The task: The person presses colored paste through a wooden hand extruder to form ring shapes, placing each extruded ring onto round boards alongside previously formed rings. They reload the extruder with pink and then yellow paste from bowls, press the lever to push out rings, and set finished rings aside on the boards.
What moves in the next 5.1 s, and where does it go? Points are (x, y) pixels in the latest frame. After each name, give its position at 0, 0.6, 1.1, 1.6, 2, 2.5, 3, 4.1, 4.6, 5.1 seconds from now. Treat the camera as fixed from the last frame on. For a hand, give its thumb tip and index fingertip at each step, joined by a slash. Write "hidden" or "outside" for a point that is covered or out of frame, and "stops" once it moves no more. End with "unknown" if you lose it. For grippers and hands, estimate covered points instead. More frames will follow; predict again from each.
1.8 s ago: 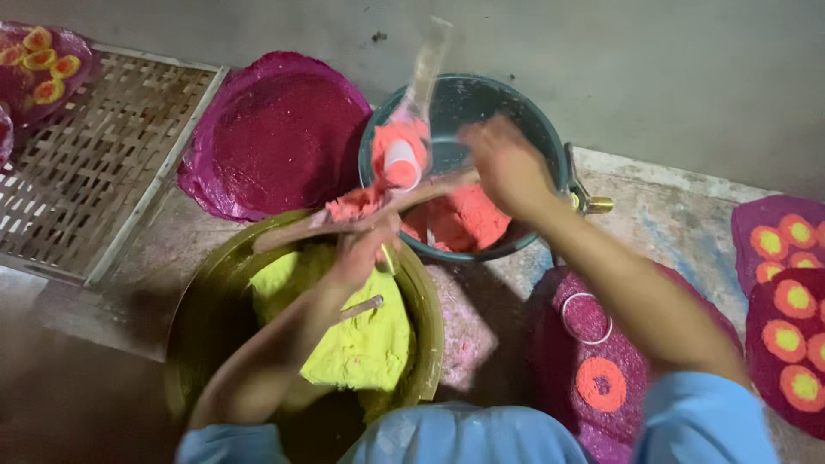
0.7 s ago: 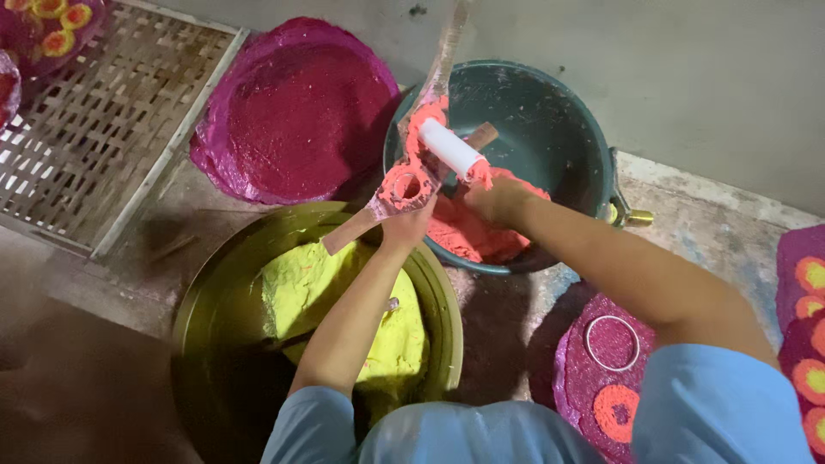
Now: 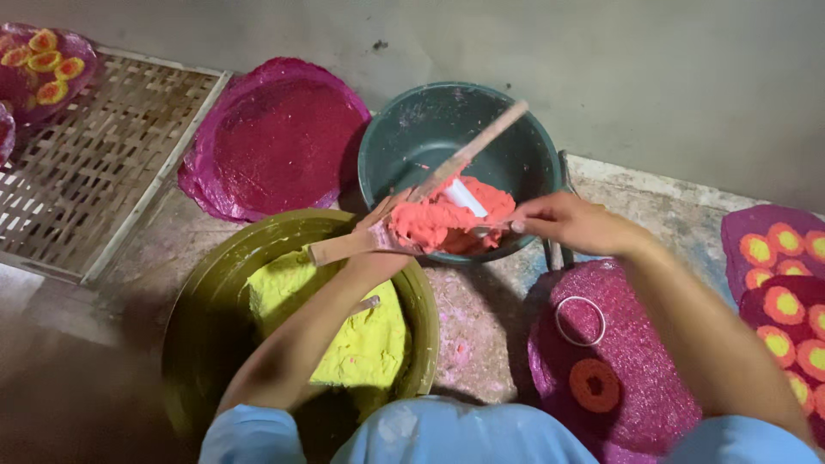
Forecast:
wooden hand extruder: (410, 217) (401, 209) (390, 169) (406, 151) (404, 138) (432, 209) (424, 187) (399, 146) (407, 142) (403, 160)
flat wooden spatula: (492, 228) (476, 218) (475, 171) (469, 173) (452, 175) (449, 239) (457, 198) (464, 171) (473, 174) (491, 102)
left hand: (430, 230)/(433, 199) (419, 225)/(422, 209) (415, 189)/(405, 158) (427, 166)/(420, 133) (413, 158)/(407, 114) (437, 229)/(438, 196) (436, 205)/(436, 192) (422, 166)/(403, 131) (418, 155)/(387, 99) (395, 198)/(403, 187)
right hand: (510, 225)/(494, 225) (543, 236)/(526, 223) (514, 190)/(510, 172) (493, 198)/(485, 184) (494, 193)/(485, 183) (483, 228)/(480, 214) (497, 187)/(487, 177) (486, 199)/(472, 189) (498, 182)/(483, 179) (534, 111)/(520, 83)

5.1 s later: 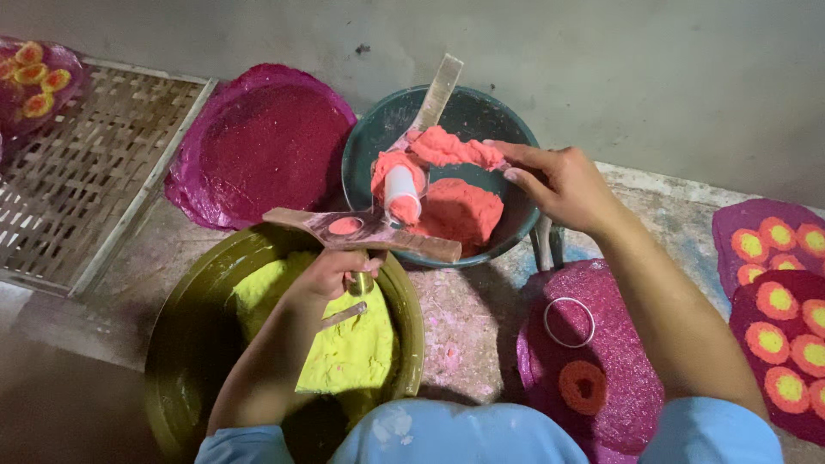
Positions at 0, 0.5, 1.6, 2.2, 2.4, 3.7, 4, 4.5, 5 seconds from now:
wooden hand extruder: (380, 217) (391, 175) (380, 165) (549, 448) (615, 455) outside (756, 440) (689, 433) (653, 391)
flat wooden spatula: (470, 155) (450, 190) hidden (496, 227) stops
thin white ring mold: (569, 322) (569, 322) (569, 322) (569, 322) (569, 322) (583, 387) (601, 400) (609, 400) (609, 400)
left hand: (373, 259)/(382, 245) (405, 220)/(410, 211) (378, 214)/(394, 201) (527, 411)/(533, 414) (597, 452)/(608, 446) (577, 419)/(582, 351) (614, 430)/(593, 339) (592, 356)/(623, 332) (545, 302)/(563, 295)
right hand: (513, 175)/(497, 143) (461, 214)/(460, 195) (462, 174)/(475, 128) outside outside/(703, 452) outside outside outside (717, 425)/(666, 434)

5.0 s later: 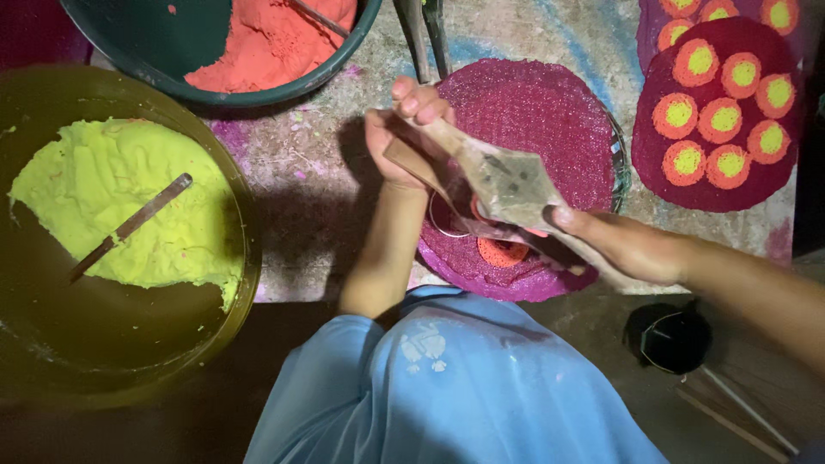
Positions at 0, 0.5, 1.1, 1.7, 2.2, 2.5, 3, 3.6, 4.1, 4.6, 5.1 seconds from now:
wooden hand extruder: (503, 191) (506, 187) (477, 190) (676, 222) (673, 233) (672, 223) (645, 224) (517, 218) (473, 179) (470, 159) (504, 150)
thin white ring mold: (454, 211) (454, 211) (454, 211) (460, 207) (468, 136) (461, 172) (453, 191) (454, 200) stops
left hand: (373, 110)/(394, 95) (396, 97)/(413, 97) (376, 100)/(391, 106) (457, 239)/(463, 153) (427, 149)/(399, 102) (441, 218)/(444, 195) (427, 179)/(432, 154) (381, 117)/(453, 94) (339, 100)/(367, 115) (338, 65)/(369, 83) (391, 79)/(423, 79)
right hand: (561, 212)/(528, 229) (555, 209)/(542, 245) (522, 218)/(528, 258) (730, 303)/(617, 263) (723, 322)/(616, 266) (710, 304)/(615, 253) (687, 301)/(594, 257) (571, 227)/(534, 264) (518, 198)/(536, 245) (508, 185)/(515, 193) (554, 172)/(568, 185)

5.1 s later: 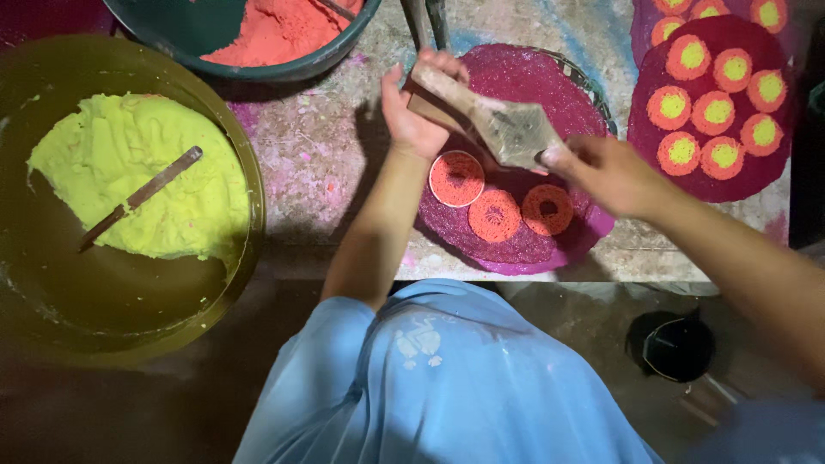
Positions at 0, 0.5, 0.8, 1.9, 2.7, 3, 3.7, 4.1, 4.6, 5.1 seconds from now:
wooden hand extruder: (505, 133) (635, 139) (671, 167) (513, 166) (482, 124) (455, 116) (615, 141) (640, 159) (412, 247) (240, 263)
thin white ring mold: (456, 178) (460, 176) (474, 106) (455, 159) (455, 159) (455, 159) (453, 158) (471, 104) (463, 97) (463, 97)
left hand: (399, 64)/(429, 64) (462, 209)/(462, 119) (456, 122)/(432, 49) (432, 108)/(447, 89) (361, 58)/(391, 81) (327, 38)/(366, 67) (447, 196)/(451, 116) (470, 146)/(482, 54) (411, 286)/(451, 225) (153, 278)/(209, 251)
right hand: (554, 154)/(568, 170) (675, 201)/(619, 190) (697, 239)/(637, 215) (566, 196)/(546, 230) (520, 135)/(535, 154) (493, 129)/(499, 142) (656, 190)/(609, 192) (647, 211)/(602, 220) (478, 264)/(486, 195) (321, 246)/(349, 226)

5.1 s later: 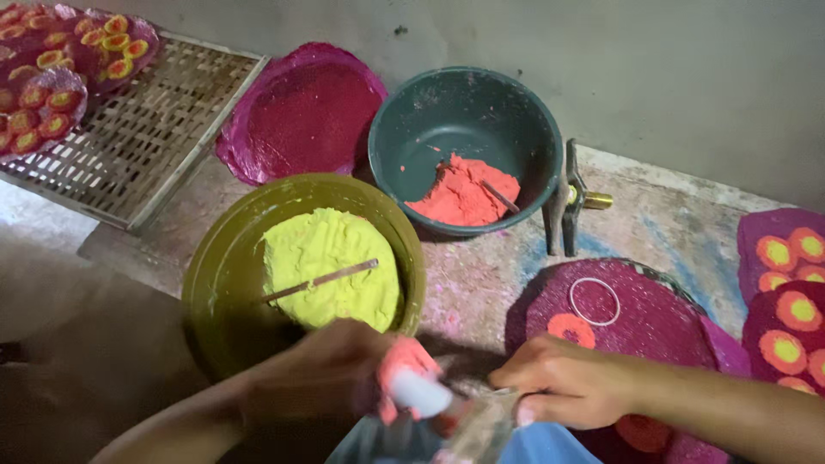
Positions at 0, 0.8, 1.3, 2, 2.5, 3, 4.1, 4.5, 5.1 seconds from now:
wooden hand extruder: (445, 406) (392, 168) (398, 181) (358, 116) (427, 186) (391, 154) (422, 187) (414, 184) (395, 157)
flat wooden spatula: (499, 196) (493, 185) (486, 127) (474, 190) (457, 181) (439, 170) (433, 181) (431, 186) (449, 158)
left hand: (393, 397)/(421, 386) (389, 197)/(398, 200) (383, 212)/(387, 213) (385, 141)/(384, 139) (444, 211)/(450, 175) (403, 170)/(392, 144) (434, 207)/(431, 168) (424, 212)/(427, 186) (399, 166)/(377, 117)
right hand: (519, 418)/(525, 404) (503, 188)/(494, 176) (523, 135)/(506, 112) (498, 201)/(490, 197) (461, 218)/(457, 206) (460, 206)/(458, 188) (466, 213)/(468, 208) (461, 198)/(448, 188) (481, 162)/(472, 158)

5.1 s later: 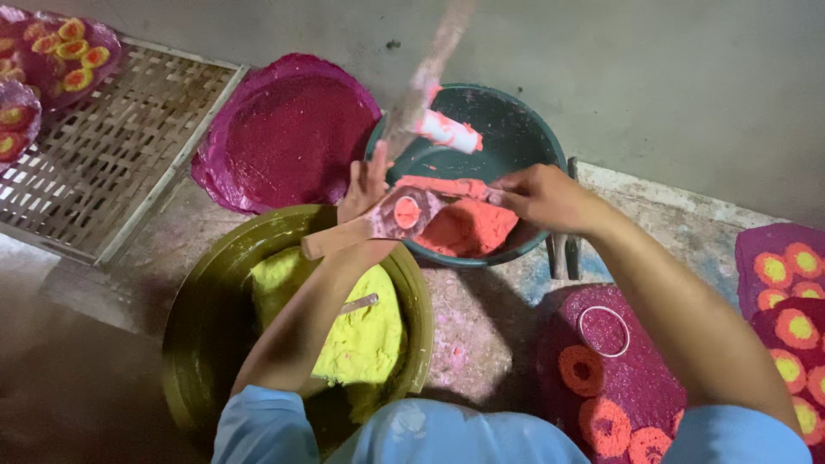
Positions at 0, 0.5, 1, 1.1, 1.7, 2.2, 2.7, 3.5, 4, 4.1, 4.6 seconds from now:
wooden hand extruder: (400, 187) (369, 175) (561, 386) (576, 424) (659, 432) outside (683, 445) (617, 382) (624, 370) (610, 368) (671, 369)
flat wooden spatula: (458, 188) (459, 231) stops
round board with magenta mesh: (632, 376) (632, 376) (632, 376) (632, 376) (632, 376) (617, 387) (668, 423) stops
left hand: (404, 196)/(380, 145) (388, 212)/(390, 201) (533, 412)/(516, 384) (539, 437)/(538, 396) (632, 461)/(654, 423) (549, 325)/(553, 309) (591, 392)/(573, 333) (527, 307)/(541, 301) (541, 290)/(556, 291) (532, 284)/(546, 287) (579, 304)/(608, 304)
right hand: (493, 194)/(482, 188) (478, 196)/(477, 157) (689, 419)/(650, 323) outside/(673, 463) outside/(658, 463) outside outside (672, 421)/outside (669, 409)/(663, 431) (654, 405)/(653, 436) (744, 425)/(727, 428)

